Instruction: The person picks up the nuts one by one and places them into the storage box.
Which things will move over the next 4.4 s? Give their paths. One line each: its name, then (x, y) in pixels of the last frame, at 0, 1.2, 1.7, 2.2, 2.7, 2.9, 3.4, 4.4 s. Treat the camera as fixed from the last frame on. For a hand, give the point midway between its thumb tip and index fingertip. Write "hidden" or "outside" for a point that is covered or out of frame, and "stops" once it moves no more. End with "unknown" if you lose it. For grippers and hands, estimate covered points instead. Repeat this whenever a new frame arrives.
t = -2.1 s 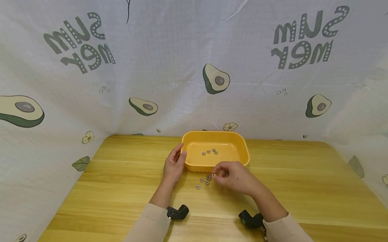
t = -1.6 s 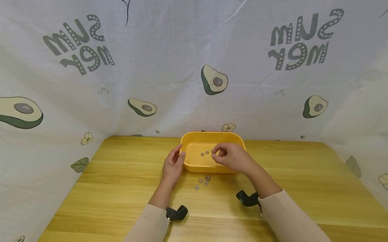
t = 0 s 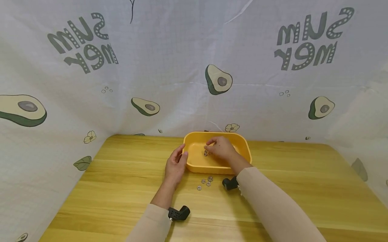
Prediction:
right hand: (213, 148) (210, 152) (213, 171) (213, 186) (214, 187) (214, 187) (214, 189) (213, 190)

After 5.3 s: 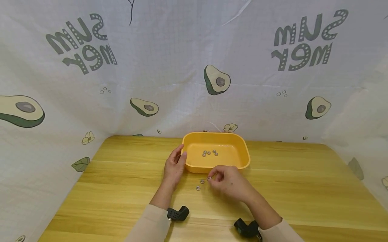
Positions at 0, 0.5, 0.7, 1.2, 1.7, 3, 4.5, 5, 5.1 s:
small silver nut: (209, 178) (215, 160) (214, 154) (209, 153) (209, 159) hidden (209, 160) stops
right hand: (216, 182) (222, 163) (221, 157) (217, 153) (215, 156) (211, 163) (204, 195) stops

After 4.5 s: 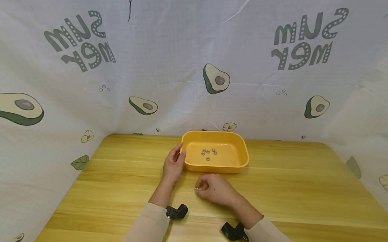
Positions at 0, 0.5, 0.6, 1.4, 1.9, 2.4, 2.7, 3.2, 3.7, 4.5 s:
small silver nut: (196, 190) (197, 190) (196, 190) (198, 182) (206, 172) (211, 160) (213, 152) (208, 150) (207, 154) hidden
right hand: (203, 193) (203, 194) (203, 194) (205, 186) (212, 177) (219, 164) (220, 154) (215, 151) (214, 154) (211, 151)

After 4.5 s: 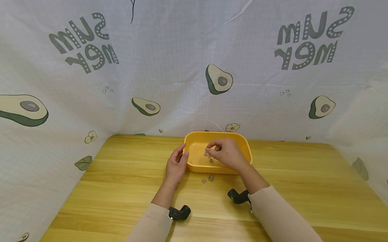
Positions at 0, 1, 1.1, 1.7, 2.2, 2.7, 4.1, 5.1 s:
small silver nut: (204, 181) (204, 181) (204, 181) (204, 186) (203, 187) (203, 185) (213, 149) (210, 147)
right hand: (214, 152) (208, 187) (209, 186) (210, 190) (210, 191) (209, 188) (219, 150) (217, 147)

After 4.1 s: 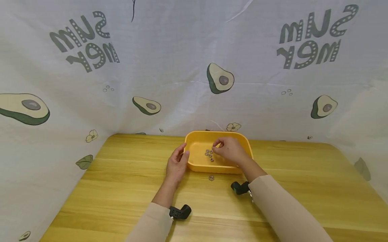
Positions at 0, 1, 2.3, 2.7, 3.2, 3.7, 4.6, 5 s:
larger silver nut: (212, 177) (212, 177) (212, 177) (212, 177) (209, 181) (207, 185) (207, 186) (207, 183)
right hand: (220, 150) (217, 147) (219, 169) (222, 183) (216, 185) (214, 188) (213, 190) (213, 186)

